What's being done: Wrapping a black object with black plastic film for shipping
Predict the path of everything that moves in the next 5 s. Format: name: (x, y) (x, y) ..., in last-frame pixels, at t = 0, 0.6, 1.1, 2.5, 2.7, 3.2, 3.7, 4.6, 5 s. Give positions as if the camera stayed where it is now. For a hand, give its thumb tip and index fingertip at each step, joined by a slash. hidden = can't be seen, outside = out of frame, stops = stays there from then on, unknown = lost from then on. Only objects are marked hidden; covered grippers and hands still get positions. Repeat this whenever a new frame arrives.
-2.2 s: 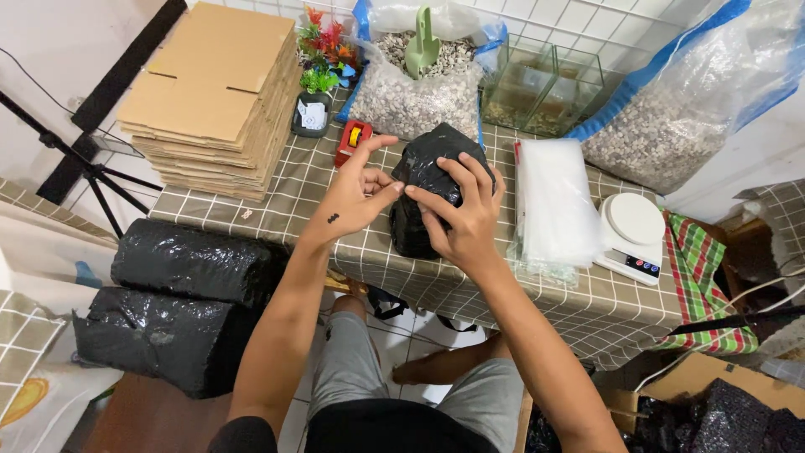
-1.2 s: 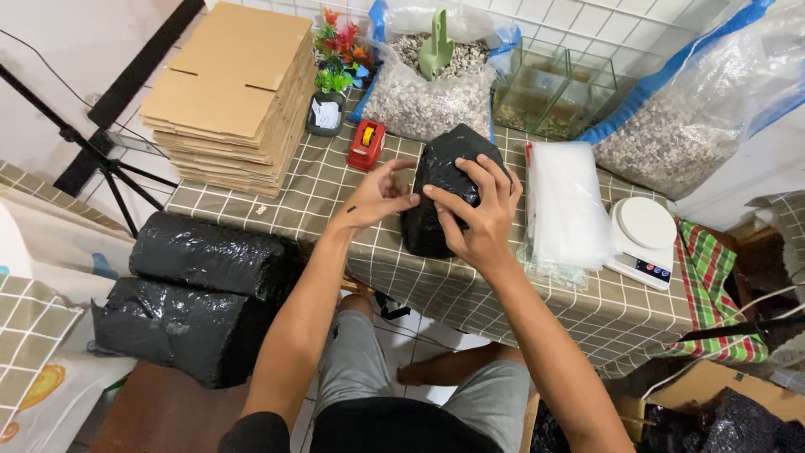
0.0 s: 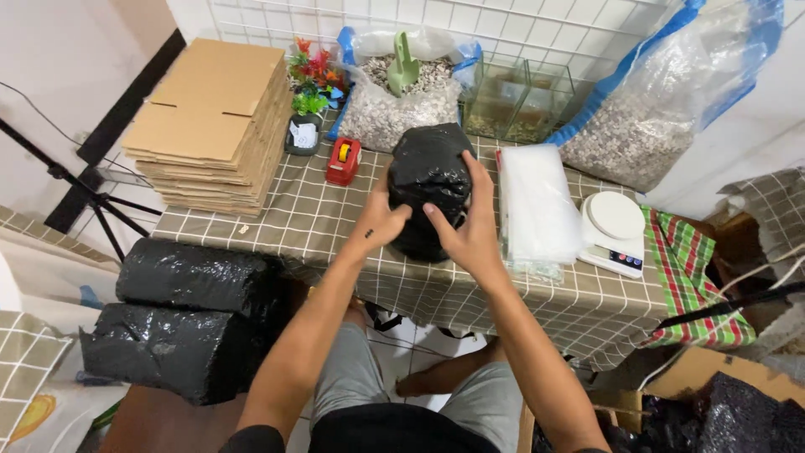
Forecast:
left hand: (405, 210)/(404, 157) (406, 187)/(411, 157) (402, 198)/(406, 176) (346, 157)/(345, 162) (340, 164)/(337, 173) (349, 178)/(354, 178) (397, 188)/(385, 163) (401, 185)/(377, 167) (394, 195)/(369, 156)
right hand: (426, 205)/(467, 150) (426, 204)/(431, 170) (406, 174)/(404, 133) (410, 184)/(413, 130) (411, 185)/(413, 131) stops

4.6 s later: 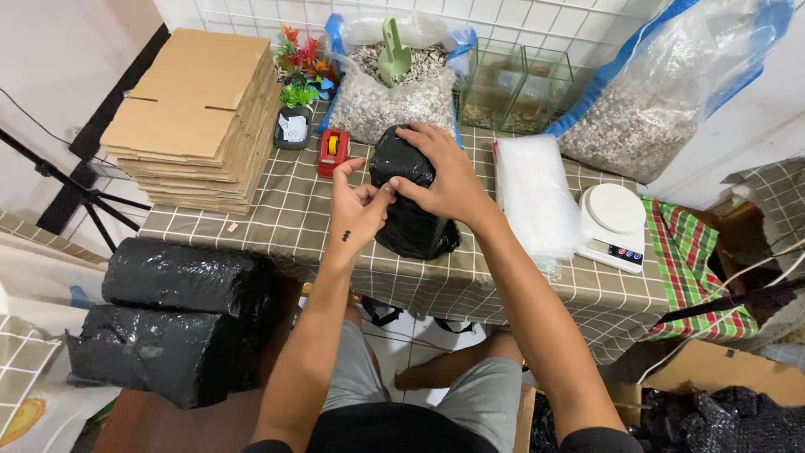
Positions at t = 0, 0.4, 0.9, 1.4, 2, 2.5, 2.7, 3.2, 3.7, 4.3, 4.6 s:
left hand: (388, 185)/(363, 166) (380, 196)/(354, 155) (403, 182)/(386, 147) (347, 187)/(350, 156) (416, 240)/(399, 217) (387, 205)/(385, 191) (404, 217)/(395, 203) (364, 188)/(355, 158) (392, 175)/(396, 157) (404, 174)/(405, 166) (402, 175)/(404, 170)
right hand: (393, 185)/(396, 131) (392, 185)/(395, 134) (392, 184)/(396, 135) (449, 200)/(485, 174) (475, 146)/(433, 133) (447, 198)/(452, 185) (473, 187)/(467, 170) (395, 200)/(437, 155) (397, 202)/(432, 160) (420, 182)/(434, 164) (423, 184)/(429, 173)

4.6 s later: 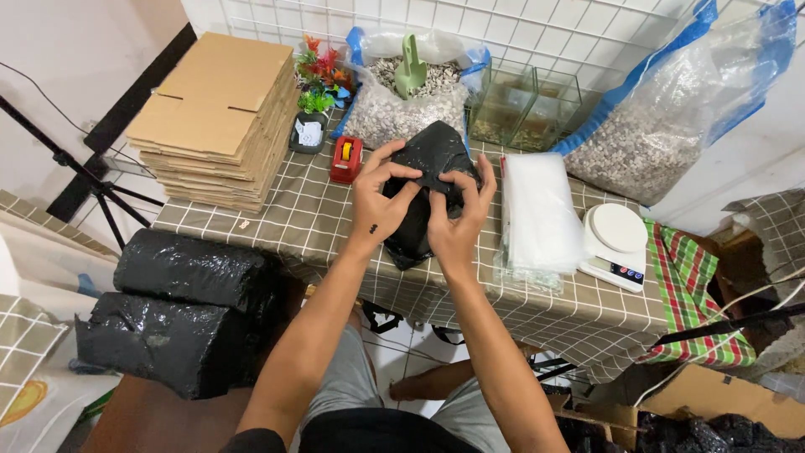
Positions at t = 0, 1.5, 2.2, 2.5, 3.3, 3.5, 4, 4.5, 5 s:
black plastic-wrapped package: (424, 193) (422, 192) (446, 194) (443, 202) (429, 206) (424, 204) stops
left hand: (417, 179)/(420, 174) (337, 182)/(334, 168) (397, 223)/(373, 194) (403, 213)/(348, 192) (421, 193)/(420, 149) (428, 195)/(429, 163) (429, 179)/(431, 157) (431, 177)/(433, 173) (431, 175)/(431, 188)
right hand: (437, 188)/(444, 178) (413, 200)/(435, 188) (463, 187)/(518, 160) (507, 194)/(519, 196) (490, 205)/(492, 225) (483, 199)/(497, 227) (482, 204)/(498, 172) (478, 186)/(474, 177) (461, 198)/(461, 180)

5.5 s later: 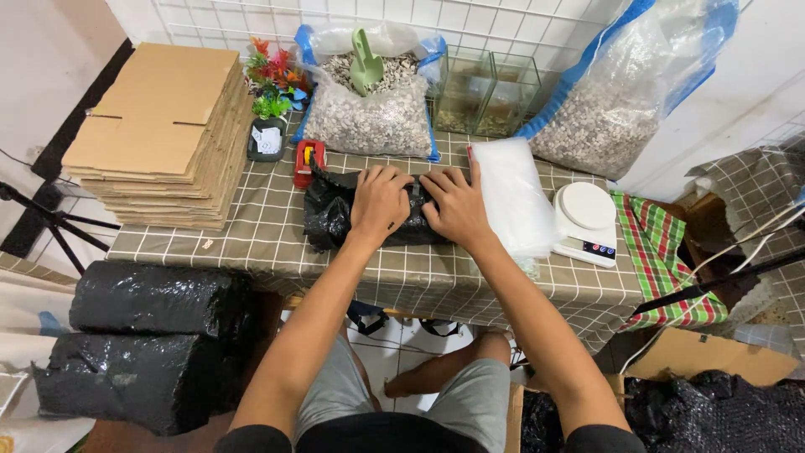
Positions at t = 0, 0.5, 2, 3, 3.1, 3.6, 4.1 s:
black plastic-wrapped package: (387, 208) (383, 207) (388, 208) (393, 209) (394, 204) (408, 124) (404, 163)
left hand: (398, 189)/(412, 182) (410, 207)/(421, 194) (345, 205)/(351, 171) (377, 253)/(365, 248) (382, 247)/(360, 247) (410, 210)/(358, 149) (398, 218)/(350, 156)
right hand: (429, 199)/(421, 179) (428, 200)/(416, 187) (445, 210)/(450, 189) (370, 243)/(365, 170) (370, 236)/(367, 165) (372, 154)/(461, 106) (447, 165)/(477, 121)

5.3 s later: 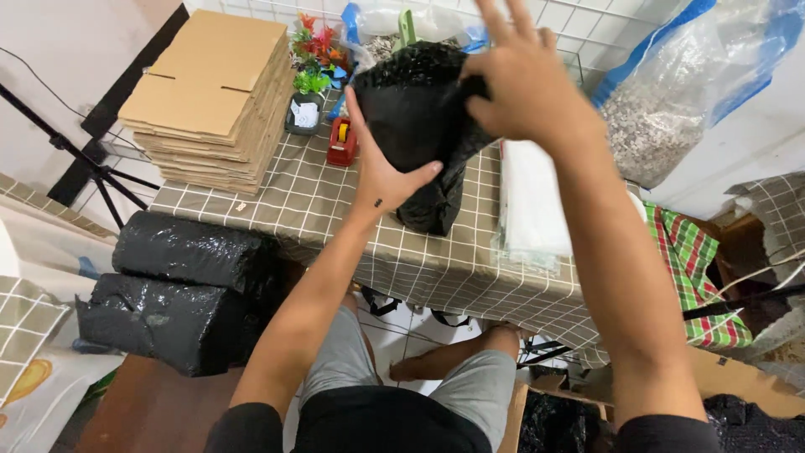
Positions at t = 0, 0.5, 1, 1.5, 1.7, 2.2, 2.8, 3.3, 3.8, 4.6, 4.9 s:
black plastic-wrapped package: (423, 136) (432, 135) (428, 134) (439, 135) (438, 138) (438, 146) (440, 154) (438, 154) (436, 154) (432, 160) (434, 160)
left hand: (439, 159)/(347, 90) (434, 148)/(368, 83) (423, 112)/(373, 83) (448, 147)/(400, 86) (440, 152)/(386, 87) (440, 133)/(430, 96) (438, 143)/(436, 105) (439, 145)/(434, 138) (428, 130)/(410, 76) (431, 129)/(434, 109) (430, 123)/(448, 116)
right hand: (474, 104)/(466, 87) (519, 67)/(537, 28) (525, 101)/(545, 48) (443, 127)/(496, 80) (466, 136)/(492, 78) (446, 116)/(457, 101) (456, 111)/(463, 93) (457, 101)/(464, 105) (442, 101)/(446, 107) (452, 136)/(450, 106) (452, 136)/(453, 122)

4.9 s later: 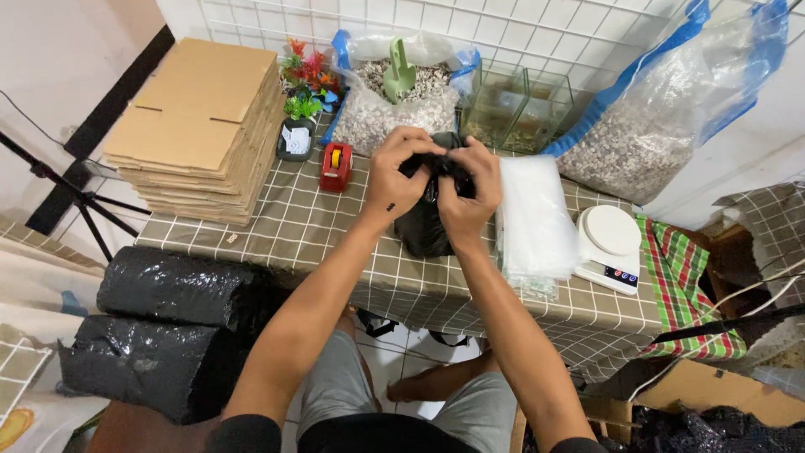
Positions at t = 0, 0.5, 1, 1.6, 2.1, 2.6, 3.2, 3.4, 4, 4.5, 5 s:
black plastic-wrapped package: (431, 194) (430, 192) (435, 195) (439, 196) (444, 195) stops
left hand: (427, 155)/(445, 151) (418, 179)/(418, 188) (412, 163)/(433, 149) (416, 163)/(435, 142) (411, 146)/(429, 124) (335, 157)/(330, 163) (340, 170)/(331, 175) (340, 173)/(335, 175) (333, 187)/(331, 188) (421, 188)/(425, 189) (428, 193)/(433, 163)
right hand: (450, 168)/(450, 155) (421, 187)/(442, 184) (412, 204)/(436, 171) (413, 221)/(437, 179) (424, 214)/(453, 181) (423, 208)/(454, 180) (419, 205)/(450, 179) (419, 204)/(449, 179) (418, 205)/(449, 179) (411, 207)/(441, 185) (408, 214)/(437, 190)

